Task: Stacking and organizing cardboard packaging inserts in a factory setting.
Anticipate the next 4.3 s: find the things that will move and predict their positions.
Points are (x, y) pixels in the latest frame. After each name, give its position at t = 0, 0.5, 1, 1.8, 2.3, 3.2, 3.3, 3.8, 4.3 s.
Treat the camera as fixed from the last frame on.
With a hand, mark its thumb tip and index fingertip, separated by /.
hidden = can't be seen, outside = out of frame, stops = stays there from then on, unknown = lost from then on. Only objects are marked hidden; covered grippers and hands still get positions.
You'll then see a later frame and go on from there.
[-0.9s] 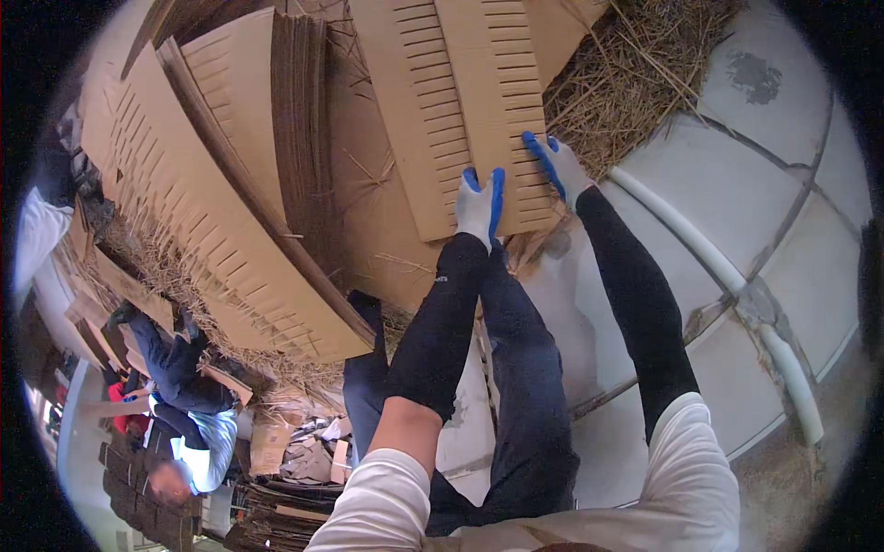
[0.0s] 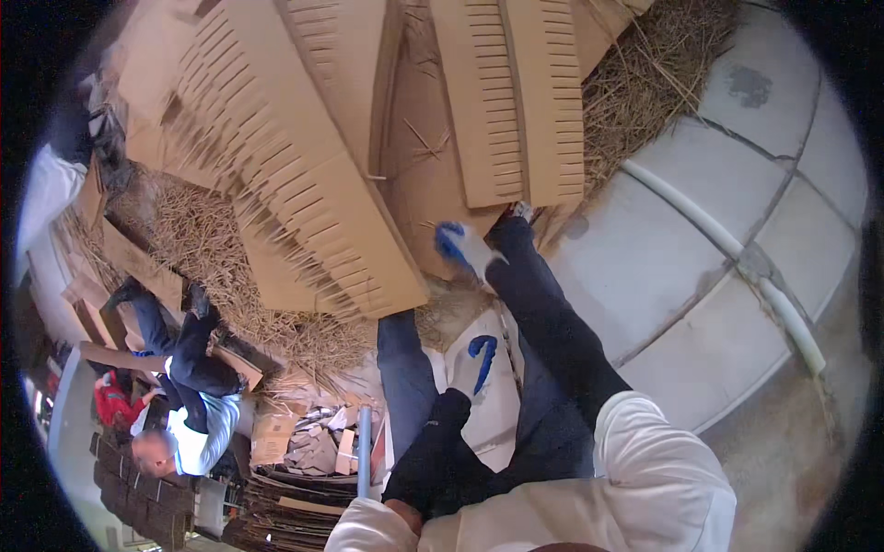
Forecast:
wide stack of slotted cardboard with protruding strips: (297, 172) (296, 170) (181, 336) (204, 521) outside outside outside outside outside
left hand: (490, 345)/(493, 341) (384, 351)/(394, 337) (267, 359)/(284, 341) (164, 444)/(160, 450) unknown
right hand: (442, 227)/(435, 228) (400, 244)/(426, 208) (352, 325)/(362, 300) (369, 536)/(329, 531) outside/(297, 533) (185, 546)/(170, 522) (182, 540)/(168, 514) (187, 543)/(185, 520) (184, 544)/(191, 532)

